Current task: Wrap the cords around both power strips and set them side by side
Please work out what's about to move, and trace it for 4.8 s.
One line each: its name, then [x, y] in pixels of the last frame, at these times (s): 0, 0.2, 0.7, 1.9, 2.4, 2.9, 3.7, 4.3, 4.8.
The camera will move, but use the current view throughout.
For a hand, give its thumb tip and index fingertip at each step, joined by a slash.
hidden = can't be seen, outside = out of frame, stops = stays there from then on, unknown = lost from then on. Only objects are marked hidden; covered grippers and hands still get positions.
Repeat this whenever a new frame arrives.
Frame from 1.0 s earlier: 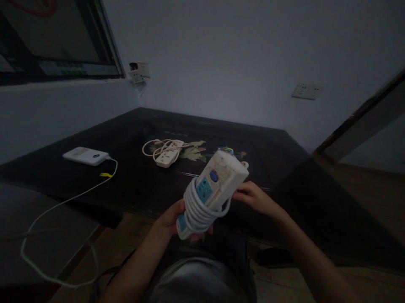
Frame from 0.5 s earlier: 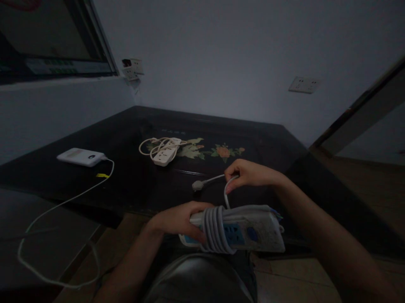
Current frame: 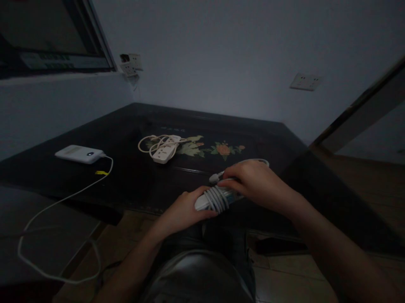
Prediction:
white power strip with blue sockets and grey cord: [223, 197] [214, 186] [206, 178] [225, 215] [229, 236] [222, 201] [218, 185] [219, 190] [214, 194]
left hand: [215, 214]/[214, 193] [211, 201]/[207, 184] [198, 189]/[203, 186] [195, 237]/[215, 205] [209, 256]/[222, 225] [216, 216]/[216, 196] [217, 206]/[210, 175] [219, 219]/[213, 183] [208, 211]/[204, 178]
right hand: [221, 181]/[226, 185] [223, 183]/[223, 187] [225, 188]/[223, 194] [232, 214]/[236, 211] [231, 215]/[233, 200] [222, 185]/[231, 180] [223, 199]/[219, 202] [224, 206]/[217, 208] [234, 189]/[231, 195]

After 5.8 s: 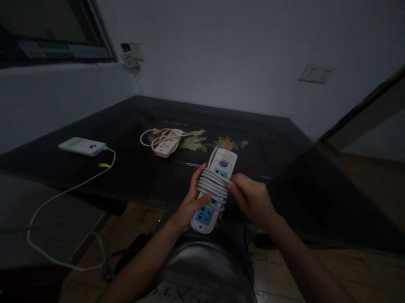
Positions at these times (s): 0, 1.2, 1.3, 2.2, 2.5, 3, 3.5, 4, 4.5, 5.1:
white power strip with blue sockets and grey cord: [215, 189] [214, 196] [214, 197] [225, 213] [220, 197] [228, 194] [230, 196] [229, 194] [229, 194] [235, 184]
left hand: [210, 195]/[202, 167] [197, 202]/[222, 202] [196, 203]/[222, 204] [207, 228]/[224, 192] [211, 203]/[220, 181] [227, 201]/[214, 172] [231, 207]/[217, 173] [229, 204]/[216, 173] [229, 204]/[216, 174] [237, 186]/[223, 166]
right hand: [228, 185]/[229, 190] [243, 192]/[237, 193] [243, 191]/[236, 192] [238, 183]/[232, 179] [243, 180]/[236, 178] [260, 199]/[255, 183] [251, 192]/[244, 193] [239, 196]/[237, 197] [240, 196]/[239, 199] [247, 196]/[242, 183]

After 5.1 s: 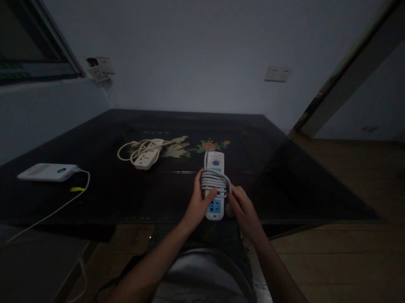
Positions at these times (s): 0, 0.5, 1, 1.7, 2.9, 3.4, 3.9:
white power strip with blue sockets and grey cord: [215, 184] [219, 189] [218, 193] [209, 187] [226, 176] [241, 166] [242, 167]
left hand: [216, 186]/[203, 169] [218, 189]/[209, 174] [212, 196]/[208, 174] [207, 189]/[199, 171] [229, 181]/[215, 165] [243, 165]/[233, 159] [245, 164]/[234, 162]
right hand: [228, 194]/[222, 183] [241, 185]/[237, 184] [244, 198]/[247, 196] [248, 191]/[244, 186] [239, 196]/[235, 180] [254, 179]/[248, 174] [254, 176]/[250, 179]

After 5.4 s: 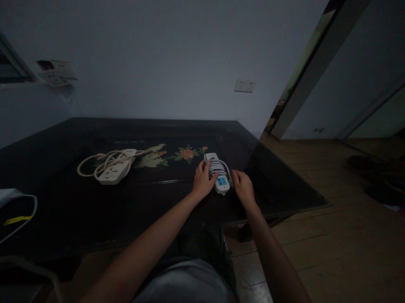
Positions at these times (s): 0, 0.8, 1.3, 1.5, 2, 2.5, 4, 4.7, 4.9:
cream power strip with cream cord: [117, 166] [117, 166] [117, 166] [117, 166] [117, 166] [117, 166] [118, 165] [140, 171] [158, 178]
left hand: [217, 173]/[211, 160] [218, 176]/[212, 161] [218, 177]/[212, 161] [218, 177]/[213, 160] [219, 177]/[213, 160] [220, 176]/[212, 160] [111, 162]/[111, 156] [137, 176]/[136, 166] [156, 186]/[155, 171]
right hand: [234, 173]/[230, 172] [230, 177]/[228, 170] [229, 175]/[225, 170] [229, 175]/[224, 171] [231, 174]/[226, 169] [233, 172]/[230, 167] [131, 170]/[134, 158] unknown

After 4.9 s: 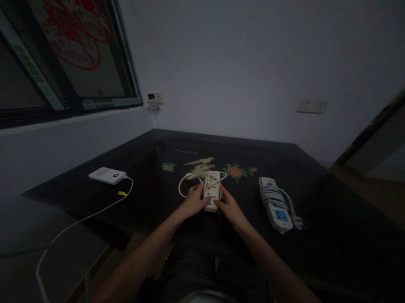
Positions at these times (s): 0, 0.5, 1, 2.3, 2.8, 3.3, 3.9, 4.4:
cream power strip with cream cord: [211, 190] [232, 209] [236, 218] [235, 219] [236, 219] [238, 219] stops
left hand: [209, 197]/[208, 183] [226, 219]/[222, 197] [223, 224]/[224, 205] [205, 195]/[212, 192] [202, 192]/[208, 190] [204, 193]/[208, 193] [224, 184]/[223, 166] [223, 180]/[222, 178]
right hand: [213, 201]/[215, 183] [237, 221]/[239, 204] [244, 233]/[244, 215] [214, 198]/[213, 193] [212, 191]/[216, 195] [235, 186]/[236, 181] [237, 184]/[234, 183] [263, 203]/[259, 197]

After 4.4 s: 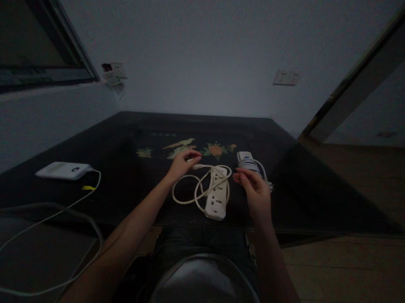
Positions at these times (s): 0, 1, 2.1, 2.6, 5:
cream power strip with cream cord: [217, 192] [217, 193] [218, 196] [218, 194] [210, 179]
left hand: [200, 159]/[200, 157] [202, 168]/[204, 165] [220, 181]/[230, 172] [216, 170]/[220, 164] [217, 203]/[222, 195]
right hand: [238, 175]/[234, 170] [223, 185]/[223, 170] [234, 185]/[230, 179] [251, 201]/[251, 195] unknown

